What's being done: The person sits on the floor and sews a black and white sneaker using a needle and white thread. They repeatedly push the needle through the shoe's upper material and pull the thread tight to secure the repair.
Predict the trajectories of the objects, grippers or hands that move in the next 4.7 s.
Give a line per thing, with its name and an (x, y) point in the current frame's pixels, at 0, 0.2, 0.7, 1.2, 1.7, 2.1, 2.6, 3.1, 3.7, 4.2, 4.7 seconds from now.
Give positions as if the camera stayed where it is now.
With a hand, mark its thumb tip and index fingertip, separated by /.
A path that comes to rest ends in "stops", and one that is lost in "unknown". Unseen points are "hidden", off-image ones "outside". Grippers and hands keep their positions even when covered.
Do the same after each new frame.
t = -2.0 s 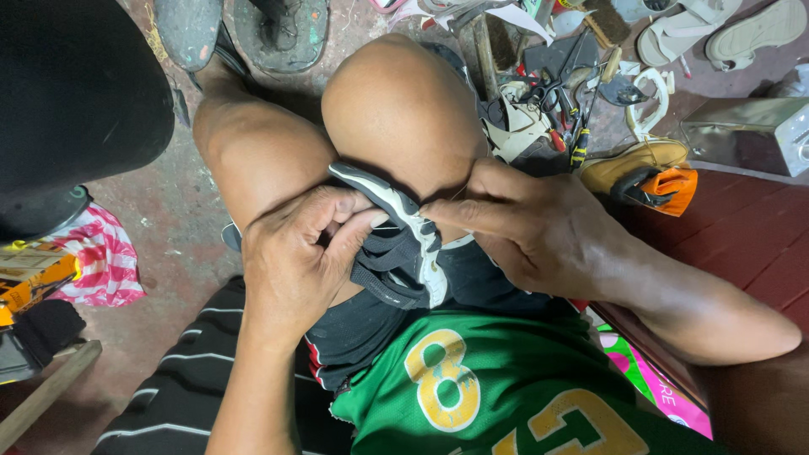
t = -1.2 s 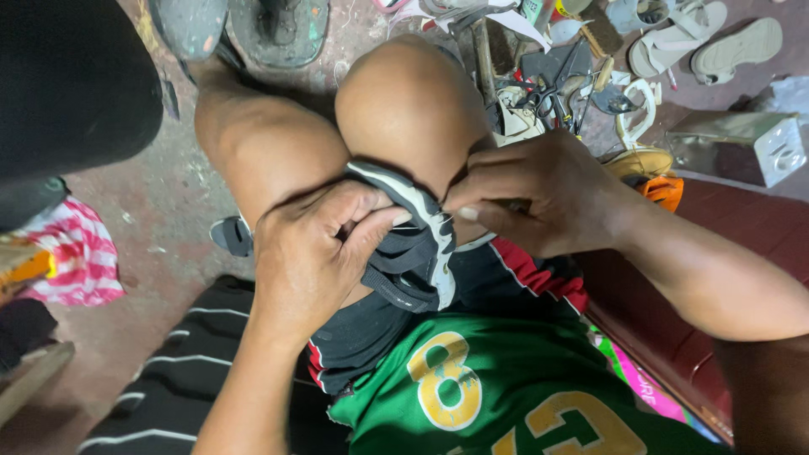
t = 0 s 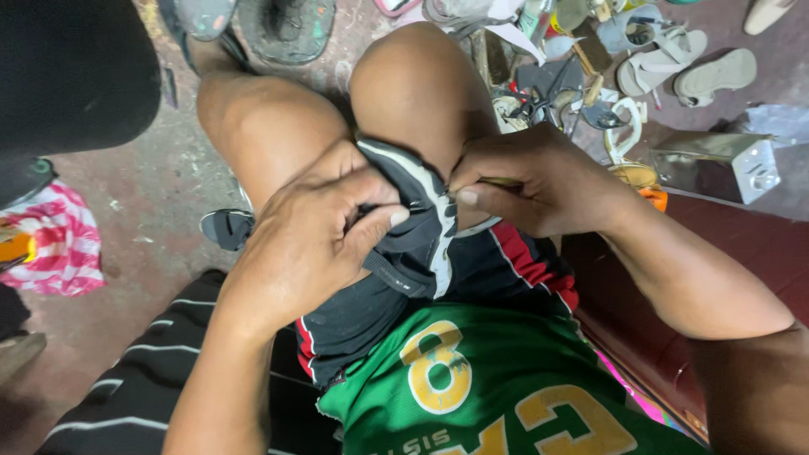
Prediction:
black and white sandal: (412, 222) (409, 224) (412, 222) (412, 223) (412, 229) (412, 230) (419, 215) (432, 223) (440, 218) (438, 215) (407, 230)
wooden-handled stitching awl: (493, 183) (493, 182) (494, 188) (449, 195) (440, 199) (472, 182) (532, 192) (519, 210) hidden hidden (481, 209)
white thread: (415, 211) (396, 213) (320, 187) (293, 194) (296, 198) (285, 203) (319, 191) (318, 186) (340, 181) (303, 193) (360, 224)
left hand: (396, 214)/(391, 196) (377, 205)/(369, 212) (371, 197)/(379, 197) (397, 212)/(401, 203) (402, 213)/(402, 207) (388, 199)/(382, 185) (471, 223)/(457, 193) (413, 227)/(421, 151) (479, 251)/(439, 107) (483, 231)/(433, 87) (382, 245)/(349, 191)
right hand: (463, 195)/(455, 189) (466, 195)/(460, 190) (466, 191)/(463, 186) (462, 201)/(459, 198) (444, 211)/(467, 190) (462, 199)/(511, 182) (491, 205)/(542, 190) (483, 236)/(483, 220) (530, 150)/(528, 134) (563, 200)/(550, 179) (447, 249)/(440, 180)

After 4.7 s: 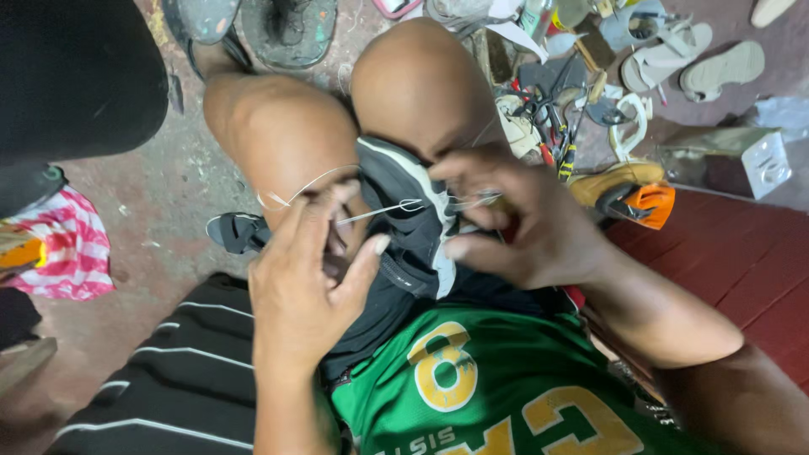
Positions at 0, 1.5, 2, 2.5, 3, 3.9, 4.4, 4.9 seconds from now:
wooden-handled stitching awl: (482, 198) (458, 183) (484, 176) (471, 180) (466, 179) (492, 177) (507, 176) (468, 192)
white thread: (360, 215) (308, 163) (330, 189) (367, 194) (348, 194) (274, 169) (289, 169) (252, 149)
left hand: (382, 237)/(348, 182) (135, 198)/(138, 220) (304, 200)/(276, 213) (398, 230)/(358, 171) (306, 180)/(298, 214) (386, 200)/(353, 218) (230, 174)/(205, 169) (397, 181)/(391, 126)
right hand: (448, 240)/(440, 170) (422, 242)/(430, 149) (443, 226)/(448, 148) (432, 228)/(437, 147) (426, 227)/(431, 148) (406, 180)/(430, 193) (495, 155)/(478, 169) (482, 201)/(453, 179)

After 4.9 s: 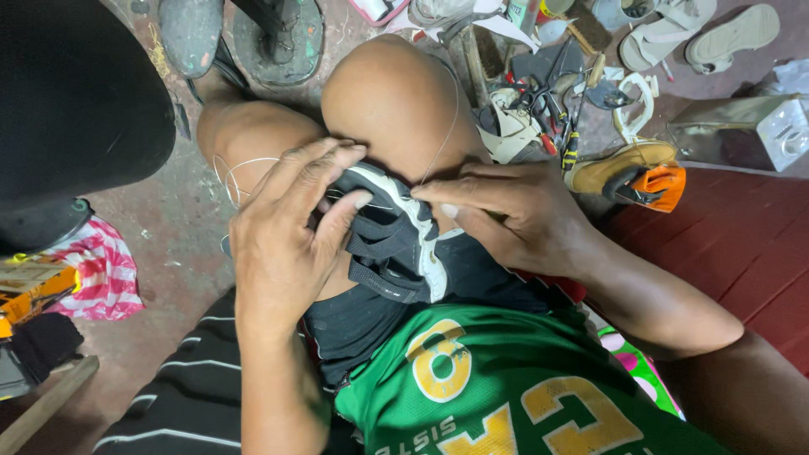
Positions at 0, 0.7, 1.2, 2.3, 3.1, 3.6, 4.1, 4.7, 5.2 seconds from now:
black and white sandal: (394, 234) (391, 230) (384, 240) (379, 241) (392, 236) (396, 233) (397, 236) (402, 240) (438, 247)
wooden-handled stitching awl: (445, 200) (432, 188) (470, 187) (458, 173) (427, 193) (423, 193) (429, 185) (557, 179) (490, 240)
white thread: (247, 173) (247, 173) (247, 173) (240, 182) (273, 186) (268, 186) (265, 185) (274, 184) (300, 177)
left hand: (371, 196)/(357, 145) (376, 192)/(353, 148) (374, 201)/(349, 162) (355, 222)/(308, 174) (351, 205)/(362, 198) (380, 212)/(373, 208) (379, 213)/(374, 209) (394, 232)/(379, 199) (442, 211)/(443, 191)
right hand: (460, 208)/(428, 189) (460, 209)/(425, 192) (441, 199)/(423, 190) (421, 191)/(437, 187) (431, 198)/(433, 188) (430, 200)/(432, 191) (419, 204)/(452, 178) (508, 177)/(551, 179) (468, 262)/(490, 212)

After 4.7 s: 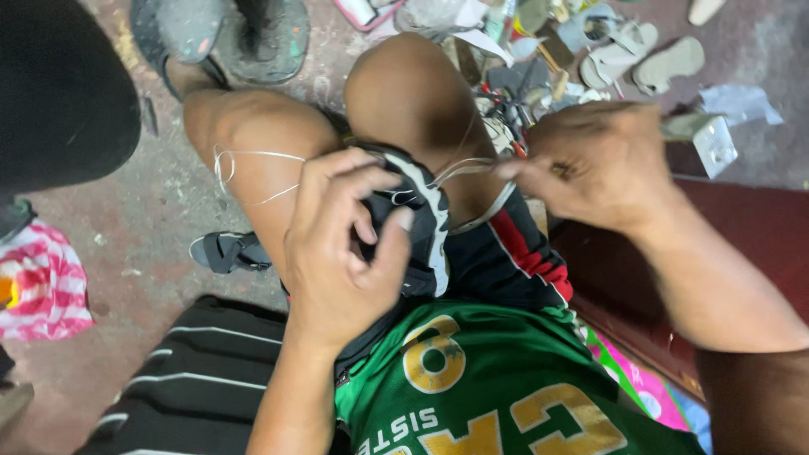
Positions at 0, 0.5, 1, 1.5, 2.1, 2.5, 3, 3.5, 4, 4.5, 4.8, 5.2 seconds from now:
black and white sandal: (407, 224) (442, 232) (412, 219) (405, 214) (414, 210) (420, 206) (396, 213) stops
wooden-handled stitching awl: (550, 167) (491, 224) (524, 177) (524, 169) (469, 196) (443, 209) (448, 186) (452, 181) (439, 186) (462, 200) (434, 177) (450, 176)
white thread: (265, 172) (304, 164) (290, 171) (278, 171) (276, 175) (290, 165) (300, 176) (310, 177) (296, 203) (281, 159) (279, 150) (273, 148)
left hand: (401, 215)/(388, 179) (447, 193)/(450, 172) (427, 218)/(425, 133) (440, 212)/(393, 123) (462, 233)/(397, 106) (434, 215)/(410, 124) (383, 206)/(353, 192) (352, 198)/(347, 189) (236, 210)/(209, 234) (380, 213)/(335, 196) (359, 198)/(336, 215) (361, 219)/(371, 217)
right hand: (504, 165)/(544, 167) (470, 246)/(490, 196) (489, 207)/(491, 201) (476, 195)/(482, 189) (686, 43)/(684, 11) (469, 192)/(449, 166) (405, 227)/(408, 160) (403, 225)/(397, 159) (391, 220)/(396, 160) (464, 242)/(448, 146) (403, 236)/(399, 139) (432, 239)/(427, 167)

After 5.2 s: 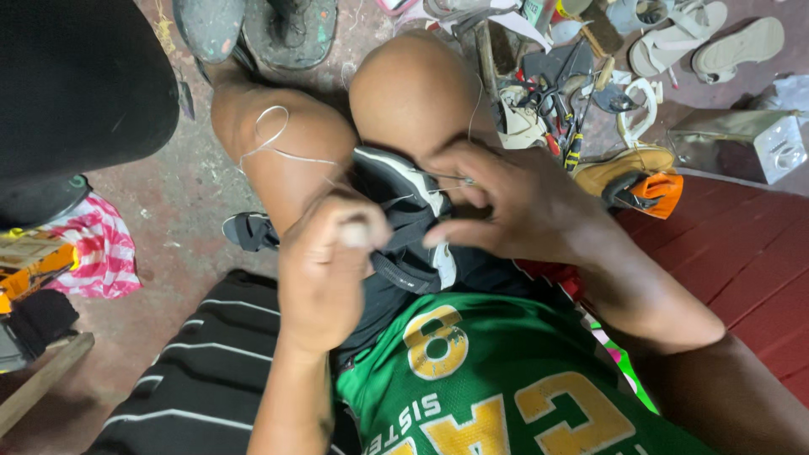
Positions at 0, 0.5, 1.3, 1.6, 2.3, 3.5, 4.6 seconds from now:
wooden-handled stitching awl: (463, 181) hidden hidden (462, 195) (460, 191) (461, 171) (431, 185)
white thread: (284, 149) (276, 144) (264, 145) (264, 145) (264, 145) (264, 145) (275, 167)
left hand: (365, 225)/(376, 224) (407, 208)/(367, 204) (231, 195)/(206, 174) (384, 185)/(365, 141) (393, 190)/(365, 149) (391, 186)/(362, 155) (350, 206)/(358, 203)
right hand: (440, 244)/(440, 170) (421, 190)/(424, 200) (570, 109)/(529, 130) (469, 196)/(436, 179) (481, 188)/(437, 176) (429, 186)/(433, 186) (437, 187)/(428, 179)

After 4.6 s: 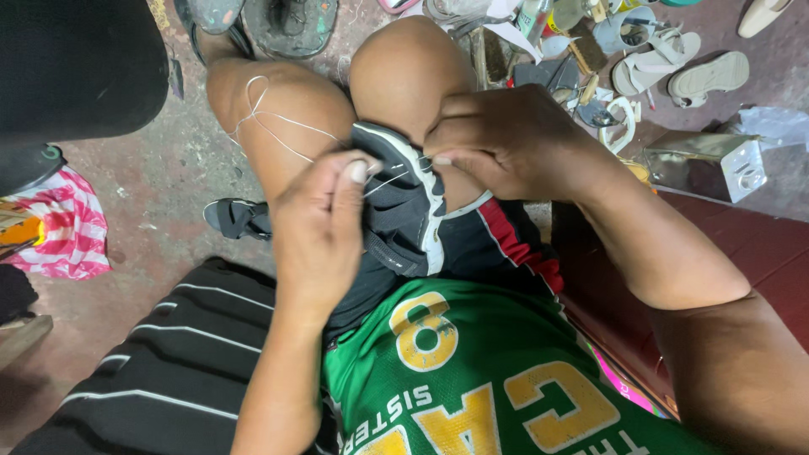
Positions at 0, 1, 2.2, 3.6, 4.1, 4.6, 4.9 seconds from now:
black and white sandal: (398, 203) (420, 205) (437, 200) (441, 195) (444, 194) (415, 200) (412, 196)
wooden-handled stitching awl: (436, 158) (437, 158) (489, 155) hidden (450, 181) (462, 164) (456, 155)
white thread: (281, 126) (308, 136) (321, 123) hidden (319, 114) (325, 140) (324, 159)
left hand: (355, 170)/(363, 169) (401, 178)/(402, 174) (446, 165)/(441, 160) (460, 197)/(434, 70) (446, 189)/(435, 77) (394, 181)/(365, 174) (294, 177)/(274, 222)
right hand: (442, 160)/(433, 151) (470, 180)/(458, 156) (470, 177)/(483, 149) unknown

